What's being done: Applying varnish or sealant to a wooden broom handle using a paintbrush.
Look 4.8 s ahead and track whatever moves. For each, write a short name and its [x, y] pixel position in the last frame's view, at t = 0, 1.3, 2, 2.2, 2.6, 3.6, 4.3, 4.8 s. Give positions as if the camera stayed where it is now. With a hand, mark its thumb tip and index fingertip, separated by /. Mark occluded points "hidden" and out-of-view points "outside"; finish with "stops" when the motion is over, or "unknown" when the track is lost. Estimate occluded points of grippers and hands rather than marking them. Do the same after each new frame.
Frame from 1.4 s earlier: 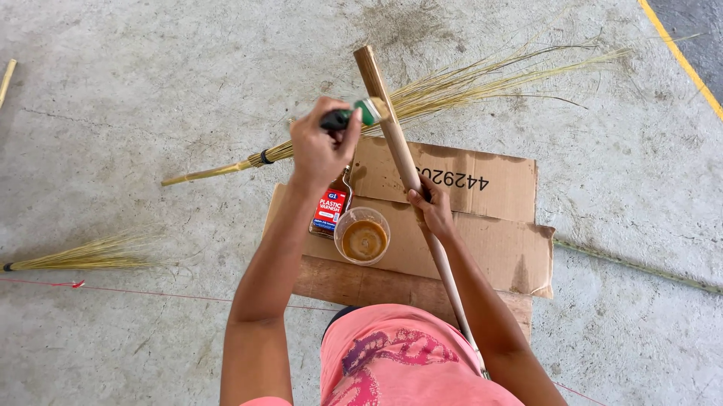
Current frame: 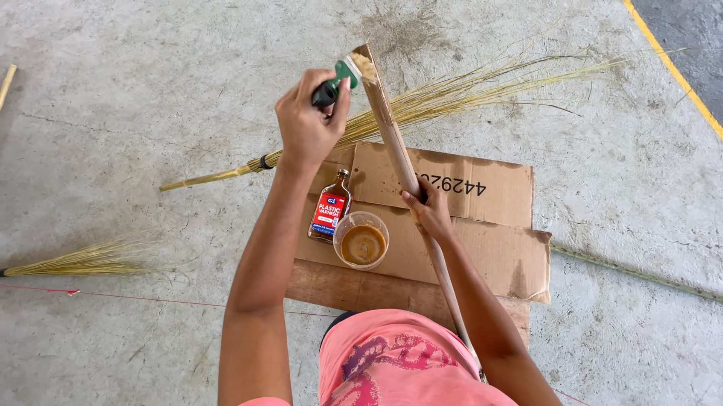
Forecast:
green and black paintbrush: [342, 78] [373, 130] [352, 109] [366, 133] [348, 111] [338, 126] [342, 140] [347, 136]
left hand: [347, 82]/[336, 85] [378, 132]/[370, 135] [355, 119]/[348, 121] [362, 131]/[355, 134] [351, 116]/[344, 120] [327, 116]/[324, 125] [329, 138]/[327, 143] [334, 134]/[331, 139]
right hand: [403, 193]/[407, 182] [413, 184]/[412, 177] [406, 190]/[412, 181] [406, 190]/[410, 182] [411, 187]/[407, 183] [409, 184]/[407, 185] [418, 180]/[407, 183] [407, 189]/[408, 183]

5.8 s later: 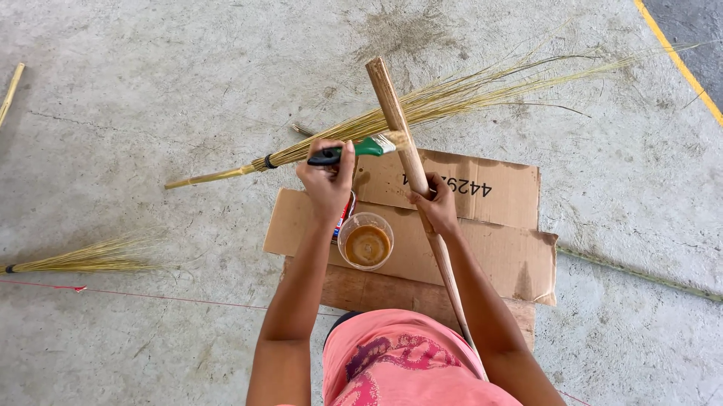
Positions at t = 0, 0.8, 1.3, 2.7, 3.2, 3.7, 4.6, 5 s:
green and black paintbrush: [358, 148] [341, 141] [337, 139] [350, 146] [356, 150] [357, 152] [351, 148] [354, 159]
left hand: [347, 144]/[344, 150] [333, 143]/[331, 148] [326, 141]/[324, 147] [334, 143]/[332, 150] [338, 143]/[337, 150] [343, 147]/[341, 154] [341, 153]/[337, 157] [337, 161]/[336, 166]
right hand: [408, 191]/[417, 180] [418, 183]/[416, 180] [425, 180]/[414, 177] [412, 194]/[421, 178] [422, 184]/[417, 175] [420, 186]/[417, 179] [418, 188]/[418, 177] [422, 182]/[420, 170]

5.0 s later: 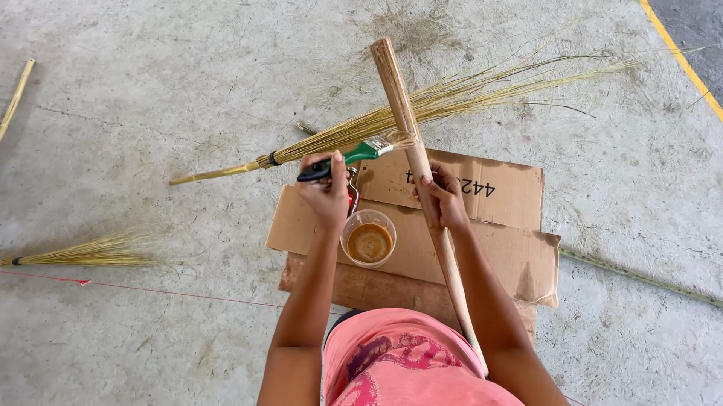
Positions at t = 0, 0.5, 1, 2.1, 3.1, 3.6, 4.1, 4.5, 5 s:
green and black paintbrush: [355, 155] [354, 155] [342, 156] [346, 141] [350, 146] [384, 160] [386, 168] [359, 205] [367, 236]
left hand: [337, 157]/[336, 162] [338, 155]/[338, 162] [326, 156]/[326, 164] [329, 141]/[330, 148] [338, 149]/[336, 153] [379, 170]/[374, 160] [380, 178]/[374, 171] [358, 201]/[353, 196] [364, 241]/[363, 233]

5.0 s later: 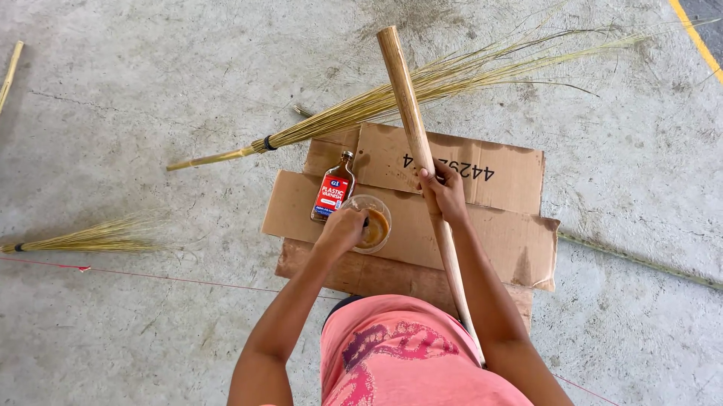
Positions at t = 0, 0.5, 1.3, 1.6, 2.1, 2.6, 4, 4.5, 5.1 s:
green and black paintbrush: [365, 223] [328, 201] [381, 158] [380, 163] [370, 164] [365, 163] [370, 164] [358, 161] [361, 157]
left hand: [362, 229]/[361, 221] [319, 195]/[320, 197] [375, 165]/[374, 161] [375, 172]/[369, 167] [365, 172]/[359, 168] [357, 171]/[353, 166] [354, 172]/[353, 167] [342, 171]/[341, 165] [344, 168]/[344, 163]
right hand: [422, 170]/[421, 158] [416, 181]/[425, 165] [414, 182]/[424, 163] [415, 182]/[425, 163] [417, 178]/[425, 164] [424, 176]/[424, 170] [421, 181]/[430, 169] [426, 176]/[429, 168] [436, 172]/[432, 162]

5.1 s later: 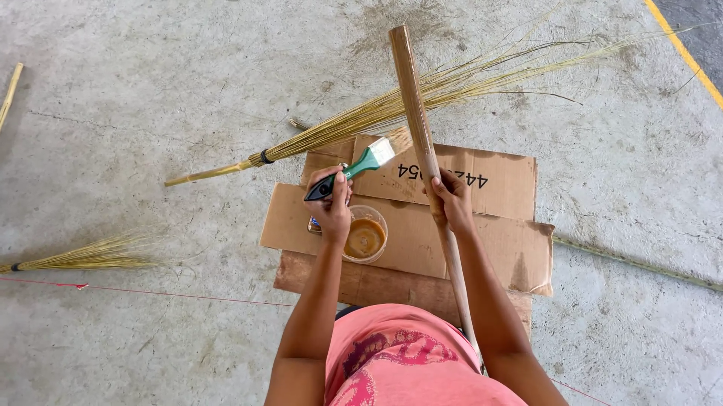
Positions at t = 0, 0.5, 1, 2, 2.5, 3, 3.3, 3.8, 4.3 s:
green and black paintbrush: [359, 166] [359, 171] [358, 179] [346, 165] [406, 185] [400, 183] [327, 162] [335, 143] [365, 118]
broom with thick wooden handle: [439, 215] [441, 217] [437, 215] [438, 214] [437, 214] [431, 218] [438, 198] [418, 187] [423, 179]
left hand: [342, 177]/[342, 172] [349, 179]/[347, 174] [346, 185]/[345, 181] [360, 181]/[354, 173] [441, 204]/[414, 188] [420, 198]/[409, 191] [339, 173]/[332, 166] [325, 136]/[317, 134] [367, 112]/[355, 107]
right hand: [433, 179]/[429, 170] [439, 177]/[428, 172] [435, 178]/[429, 169] [436, 177]/[429, 167] [432, 181]/[427, 167] [442, 285]/[451, 276] [460, 268]/[463, 264] [444, 254]/[456, 250] [437, 247]/[453, 244]

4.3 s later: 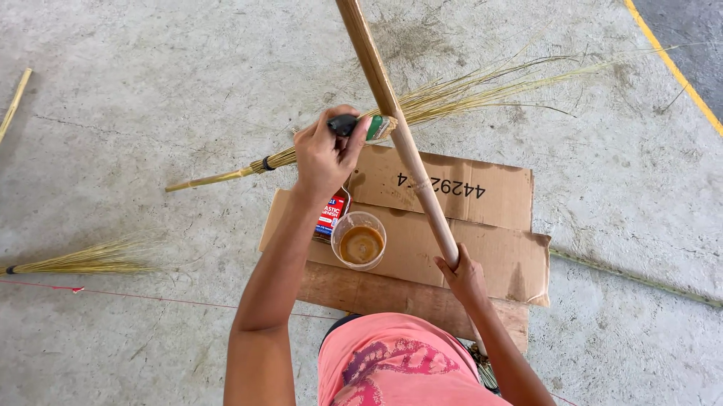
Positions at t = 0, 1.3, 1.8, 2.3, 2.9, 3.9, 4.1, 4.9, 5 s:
green and black paintbrush: [366, 126] [339, 126] [351, 120] [368, 123] [382, 122] [404, 132] [409, 134] [379, 147] [381, 148]
broom with thick wooden handle: [423, 188] [402, 198] [405, 198] [410, 200] [412, 195] [419, 196] stops
left hand: [368, 121]/[356, 116] [341, 125]/[331, 124] [354, 122]/[346, 126] [380, 120]/[368, 127] [397, 118]/[388, 122] [420, 130]/[412, 133] [415, 129]/[409, 132] [383, 144]/[375, 148] [386, 149]/[377, 152]
right hand: [437, 256]/[452, 253] [428, 247]/[418, 250] [421, 251]/[421, 245] [419, 251]/[429, 246] [416, 248]/[429, 247] [421, 247]/[439, 236] [420, 247]/[439, 236] [426, 248]/[434, 237] [426, 247]/[433, 237]

